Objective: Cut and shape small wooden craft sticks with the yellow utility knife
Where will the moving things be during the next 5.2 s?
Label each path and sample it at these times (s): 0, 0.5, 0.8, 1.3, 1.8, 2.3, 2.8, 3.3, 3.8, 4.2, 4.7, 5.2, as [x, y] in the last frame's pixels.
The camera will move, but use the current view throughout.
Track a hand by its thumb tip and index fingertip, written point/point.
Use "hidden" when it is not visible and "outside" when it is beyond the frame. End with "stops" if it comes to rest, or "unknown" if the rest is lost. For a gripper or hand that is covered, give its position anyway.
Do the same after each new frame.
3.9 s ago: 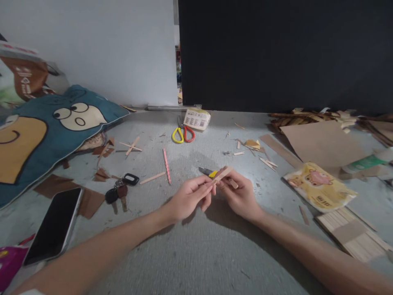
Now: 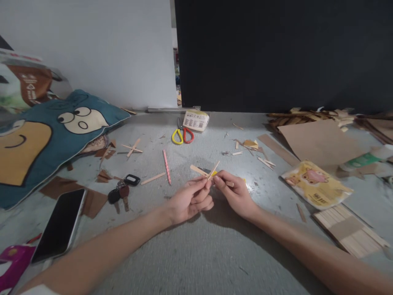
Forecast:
notched wooden craft stick: [201, 172] [200, 170] [201, 171] [204, 176] [203, 176] [204, 174] [209, 181] [210, 182] [208, 180] stops

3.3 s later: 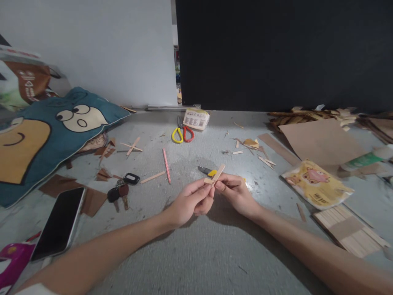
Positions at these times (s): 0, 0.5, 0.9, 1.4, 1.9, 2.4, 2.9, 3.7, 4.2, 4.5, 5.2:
wooden craft stick: [217, 176] [214, 175] [211, 175] [211, 175] [212, 175] [211, 175] [213, 175] [209, 171] [208, 172] [211, 175] [212, 176]
notched wooden craft stick: [210, 181] [208, 179] [205, 177] [204, 176] [206, 177] [202, 175] [203, 175] [204, 174] [202, 174] [201, 174] [200, 176]
left hand: [213, 185]/[211, 197] [211, 183]/[207, 197] [211, 181]/[207, 195] [210, 181]/[207, 194] [211, 182]/[206, 195] [210, 182]/[207, 196] [211, 182]/[207, 195] [207, 177]/[205, 192] [206, 181]/[203, 192] [210, 184]/[206, 195] [212, 186]/[208, 198]
right hand: [214, 183]/[208, 191] [215, 182]/[211, 187] [214, 181]/[212, 186] [212, 179]/[212, 186] [212, 179]/[211, 187] [213, 179]/[213, 190] [212, 180]/[213, 190] [215, 179]/[219, 189] [216, 178]/[219, 189] [214, 180]/[216, 190] [215, 181]/[217, 192]

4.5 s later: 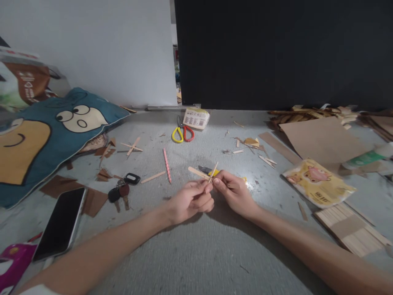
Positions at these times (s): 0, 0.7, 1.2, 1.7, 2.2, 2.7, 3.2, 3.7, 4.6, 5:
notched wooden craft stick: [201, 174] [200, 176] [201, 174] [201, 175] [201, 173] [200, 173] [208, 181] [210, 184] [204, 173] [205, 176]
left hand: [210, 183]/[207, 194] [212, 185]/[209, 197] [212, 186]/[210, 197] [212, 185]/[210, 197] [208, 183]/[207, 194] [209, 182]/[207, 193] [213, 182]/[212, 196] [214, 188]/[216, 199] [207, 178]/[205, 192] [213, 185]/[205, 199]
right hand: [214, 179]/[217, 189] [216, 180]/[217, 191] [216, 180]/[217, 191] [216, 180]/[215, 191] [218, 178]/[218, 178] [223, 186]/[218, 179] [213, 180]/[212, 186] [214, 181]/[212, 188] [213, 179]/[210, 186] [211, 182]/[209, 187]

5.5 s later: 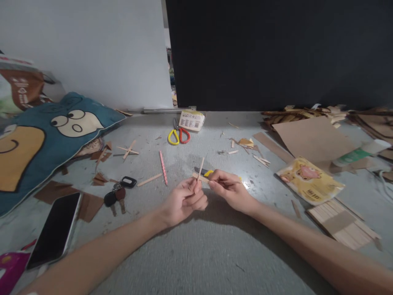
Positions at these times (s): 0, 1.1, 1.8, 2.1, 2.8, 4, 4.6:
yellow utility knife: [209, 174] [209, 174] [221, 176] [236, 185] [233, 193] [227, 201] [227, 202]
wooden craft stick: [200, 171] hidden [196, 179] [197, 179] [192, 176] [204, 185] [204, 186]
notched wooden craft stick: [201, 178] [230, 164] stops
left hand: [203, 186]/[194, 194] [190, 168]/[189, 183] [192, 180]/[187, 195] [199, 184]/[194, 189] [178, 192]/[185, 190] [200, 187]/[197, 193] [202, 187]/[198, 194]
right hand: [209, 181]/[214, 189] [221, 161]/[224, 158] [228, 180]/[230, 182] [241, 190]/[238, 185] [237, 201]/[230, 182] [230, 207]/[221, 188] [231, 208]/[220, 189]

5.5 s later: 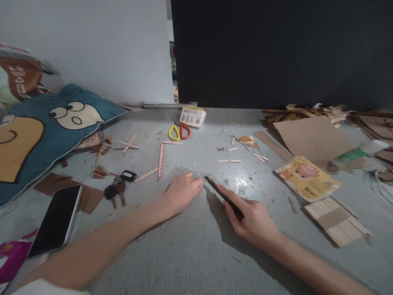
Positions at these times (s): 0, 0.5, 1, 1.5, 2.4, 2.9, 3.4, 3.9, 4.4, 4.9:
yellow utility knife: [225, 197] [225, 199] [235, 193] [235, 194] [229, 196] [227, 194] [226, 196] [226, 196] stops
wooden craft stick: [203, 180] [206, 179] [210, 186] [206, 184] [204, 176] [203, 180] hidden hidden hidden hidden
left hand: [201, 184]/[197, 191] [201, 185]/[197, 194] [208, 193]/[209, 174] [203, 195]/[209, 179] [199, 185]/[204, 175] [202, 182]/[211, 175] stops
right hand: [228, 204]/[217, 186] [228, 205]/[217, 187] [237, 200]/[228, 182] [236, 202]/[227, 184] [233, 203]/[222, 186] [230, 200]/[218, 183] [230, 200]/[217, 185] stops

